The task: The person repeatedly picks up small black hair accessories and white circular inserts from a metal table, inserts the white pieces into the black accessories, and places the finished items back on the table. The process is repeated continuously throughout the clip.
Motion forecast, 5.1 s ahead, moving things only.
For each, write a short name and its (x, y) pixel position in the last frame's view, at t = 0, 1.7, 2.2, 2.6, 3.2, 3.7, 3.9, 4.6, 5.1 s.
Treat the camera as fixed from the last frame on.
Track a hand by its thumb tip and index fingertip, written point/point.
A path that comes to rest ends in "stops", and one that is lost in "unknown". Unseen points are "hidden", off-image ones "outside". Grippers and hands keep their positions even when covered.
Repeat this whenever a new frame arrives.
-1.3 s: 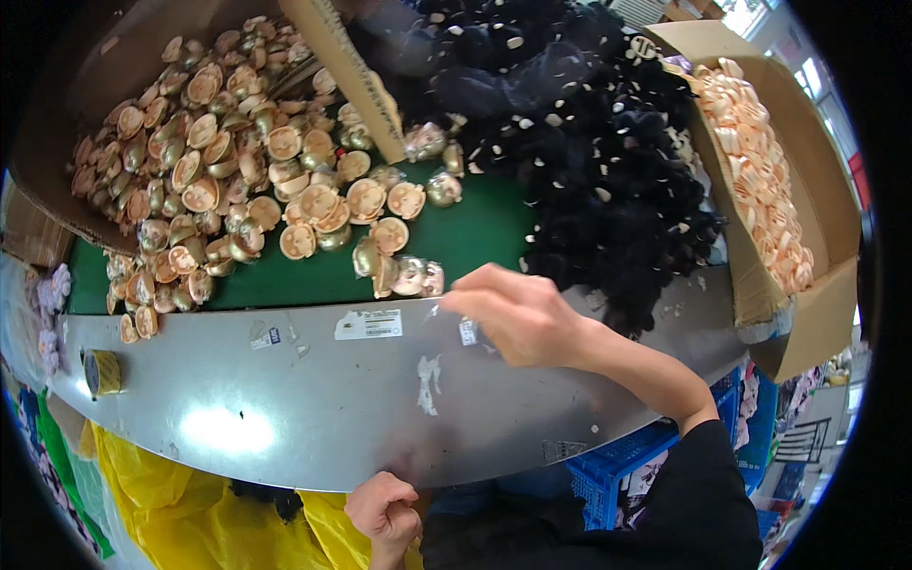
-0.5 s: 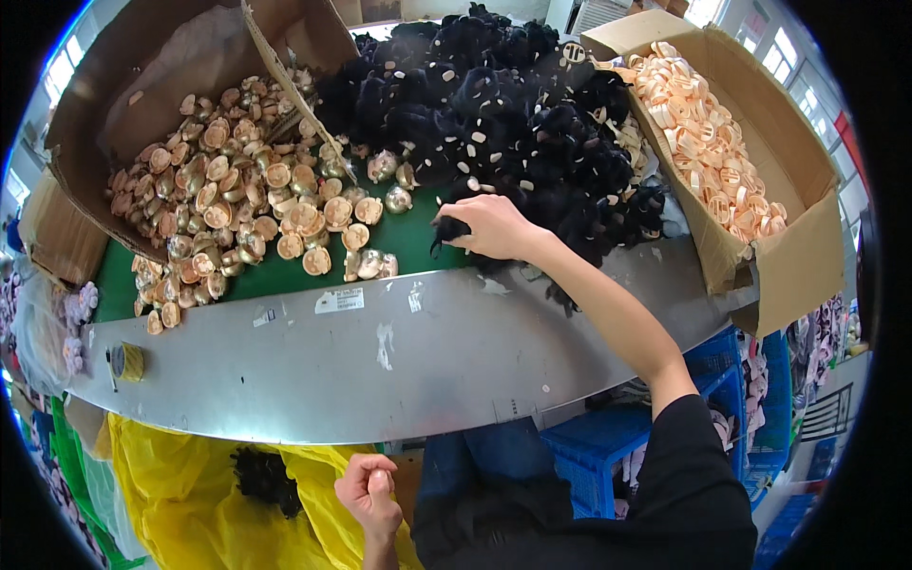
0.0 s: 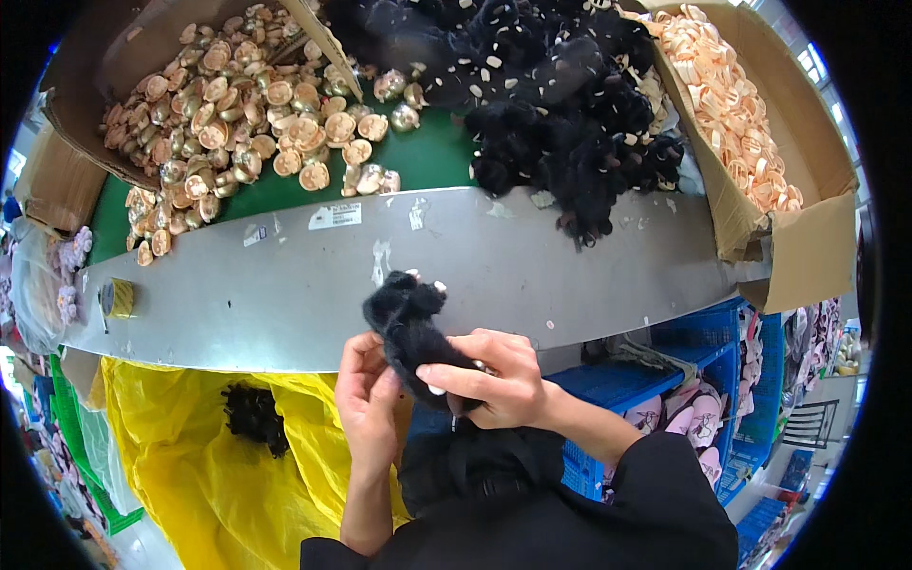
black horned plush toy: (416, 339) (412, 372) (406, 381) (406, 379) (417, 374) (409, 395) (405, 392) (406, 392) (411, 413)
gold doll face shell: (482, 366) (473, 375) (471, 378) (470, 376) (473, 380) (471, 384) stops
left hand: (385, 370)/(389, 330) (394, 384)/(372, 354) (395, 387)/(385, 364) (384, 383)/(373, 385) (435, 397)/(420, 365) (403, 410)/(392, 353) (390, 400)/(382, 356) (448, 408)/(409, 375) (391, 424)/(393, 380)
right hand: (443, 385)/(423, 376) (432, 378)/(440, 373) (429, 377)/(434, 386) (431, 375)/(438, 382) (433, 369)/(447, 377) (434, 375)/(445, 390) (433, 377)/(443, 390) (418, 377)/(425, 381) (417, 389)/(432, 396)

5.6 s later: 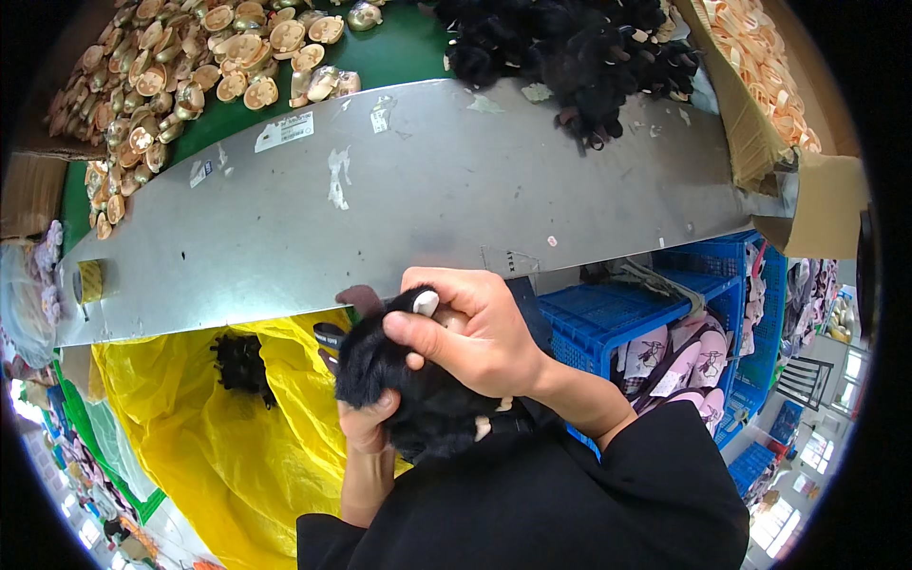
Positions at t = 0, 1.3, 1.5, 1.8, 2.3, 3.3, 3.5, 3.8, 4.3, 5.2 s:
black horned plush toy: (402, 378) (359, 350) (363, 351) (365, 349) (385, 347) (409, 341) (404, 327) (401, 307) (392, 313) (403, 341)
gold doll face shell: (449, 319) (426, 331) (425, 342) (413, 327) (445, 349) (415, 277) (435, 282) (454, 300) (441, 301) (442, 352)
left hand: (387, 395)/(380, 324) (365, 361)/(353, 328) (376, 362)/(368, 342) (384, 355)/(375, 337) (396, 357)/(401, 345) (432, 367)/(428, 351) (442, 356)/(426, 329) (411, 318)/(399, 286) (406, 322)/(399, 304) (417, 356)/(392, 333)
right hand: (389, 331)/(404, 336) (397, 342)/(394, 310) (397, 341)/(393, 310) (387, 345)/(400, 291) (402, 375)/(413, 325) (421, 290)/(390, 273) (448, 285)/(413, 265) (436, 318)/(441, 267) (409, 314)/(430, 269) (467, 357)/(459, 253)

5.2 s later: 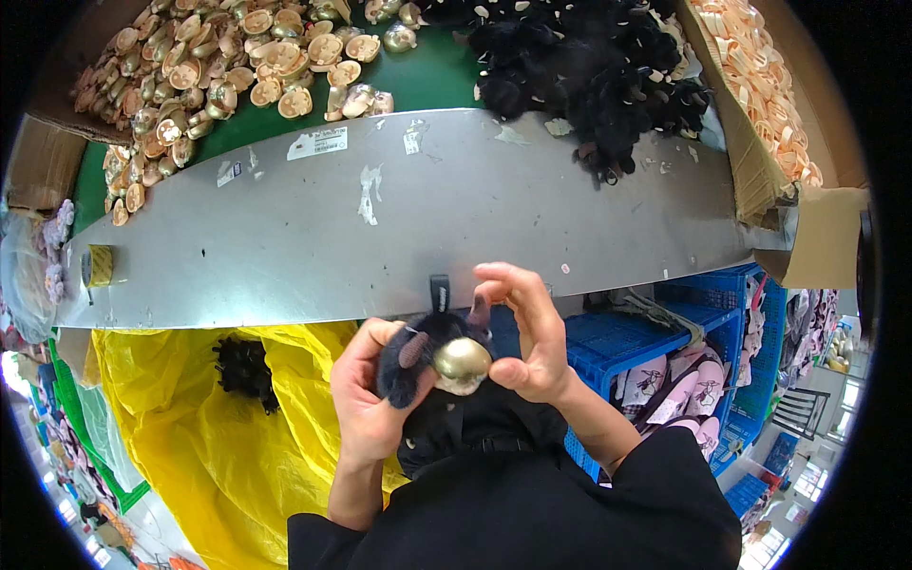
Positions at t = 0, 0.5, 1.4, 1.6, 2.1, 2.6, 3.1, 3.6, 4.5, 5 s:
black horned plush toy: (425, 353) (435, 400) (425, 416) (403, 387) (454, 353) (445, 368) (450, 381) (461, 393) (495, 375) (476, 330)
gold doll face shell: (462, 365) (470, 416) hidden hidden hidden hidden hidden hidden hidden hidden
left hand: (437, 368)/(415, 345) (445, 412)/(425, 384) (454, 437)/(401, 419) (445, 404)/(394, 395) (433, 372)/(413, 368) (421, 365)/(408, 382) (430, 366)/(414, 375) (447, 397)/(424, 406) (469, 400)/(490, 326) (464, 330)/(442, 306)
right hand: (487, 370)/(482, 274) (500, 435)/(448, 386) (432, 427)/(448, 415) (411, 427)/(438, 388) (457, 343)/(462, 290) (446, 400)/(434, 321) (451, 409)/(430, 328) (459, 422)/(424, 342) (496, 361)/(494, 385) (685, 138)/(688, 134)

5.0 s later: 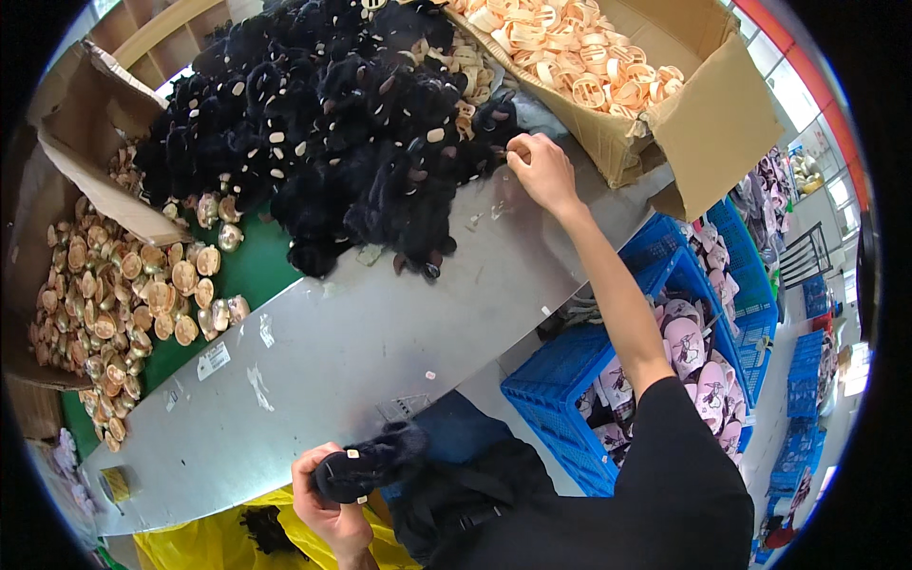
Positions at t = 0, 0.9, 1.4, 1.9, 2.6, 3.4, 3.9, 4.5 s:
black horned plush toy: (365, 465) (374, 438) (382, 454) (349, 507) (347, 511) (320, 480) (341, 516) (302, 466)
cream slotted round insert: hidden (506, 184) (424, 433) (368, 506) (361, 506) (339, 492) (325, 497) hidden
left hand: (352, 470)/(332, 457) (379, 442)/(355, 431) (392, 462)/(375, 441) (384, 496)/(365, 478) (385, 496)/(350, 492) (314, 481)/(297, 477) (302, 488)/(312, 467) (304, 484)/(311, 486)
right hand: (510, 157)/(513, 150) (509, 162)/(506, 171) (405, 426)/(375, 404) (306, 469)/(320, 464) (311, 458)/(351, 482) (325, 489)/(328, 455) (324, 501)/(312, 474) (317, 482)/(298, 478)

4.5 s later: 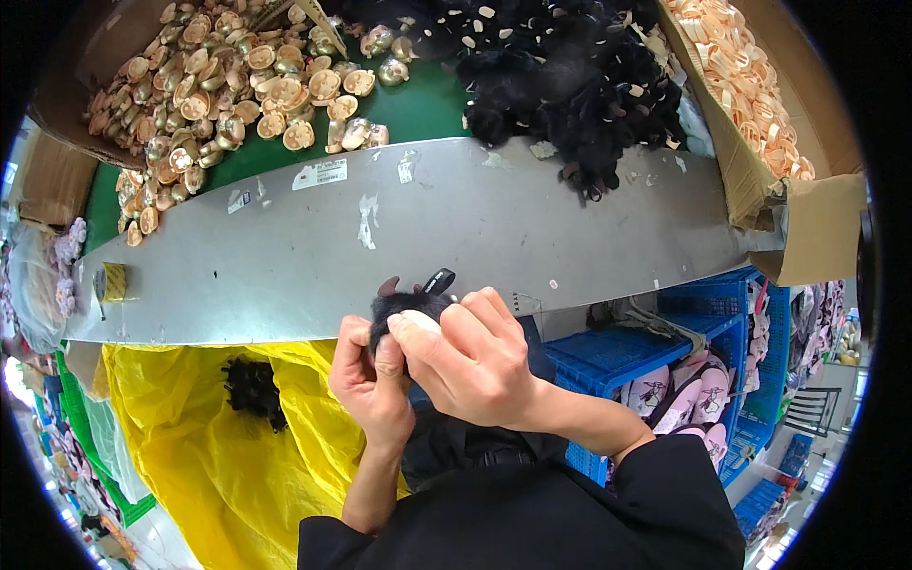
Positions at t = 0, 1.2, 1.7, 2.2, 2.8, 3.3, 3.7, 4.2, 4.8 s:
black horned plush toy: (405, 313) (275, 440) hidden hidden hidden hidden hidden hidden hidden
black horned plush toy: hidden hidden hidden (500, 74) (450, 157) (409, 337) (435, 323) (416, 358) (409, 345)
left hand: (392, 338)/(391, 344) (254, 442)/(241, 446) (288, 400)/(293, 412) (359, 374)/(357, 385) (366, 357)/(349, 322) (404, 331)/(382, 334) (383, 336)/(363, 319) (373, 373)/(388, 325) (427, 353)/(408, 313)
right hand: (415, 340)/(404, 323) (360, 200)/(378, 193) (301, 160)/(308, 143) (506, 60)/(508, 53) (498, 185)/(486, 173) (438, 345)/(446, 321) (455, 313)/(448, 315) (447, 338)/(449, 340) (432, 339)/(428, 341)

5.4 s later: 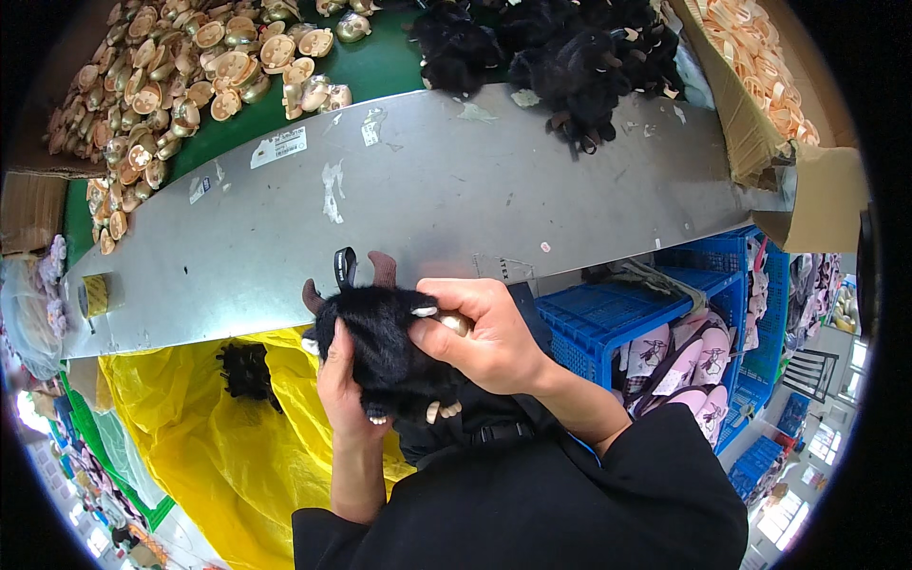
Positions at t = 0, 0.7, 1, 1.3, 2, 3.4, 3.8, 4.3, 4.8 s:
black horned plush toy: (379, 346) (374, 361) (364, 369) (365, 373) (357, 354) (358, 368) (354, 369) (370, 379) (370, 388)
gold doll face shell: (453, 323) (446, 327) (435, 327) (433, 327) (446, 320) (448, 335) (440, 336) (445, 330) (448, 344)
left hand: (324, 327)/(363, 288) (333, 350)/(321, 306) (340, 364)/(331, 324) (344, 378)/(334, 339) (392, 358)/(357, 303) (338, 356)/(351, 295) (340, 370)/(341, 306) (349, 373)/(338, 303) (341, 402)/(356, 322)
right hand: (412, 330)/(421, 334) (409, 339)/(422, 339) (405, 344)/(419, 349) (404, 342)/(415, 343) (419, 339)/(417, 334) (430, 332)/(402, 323) (414, 335)/(402, 324) (389, 353)/(409, 347) (397, 352)/(407, 352)

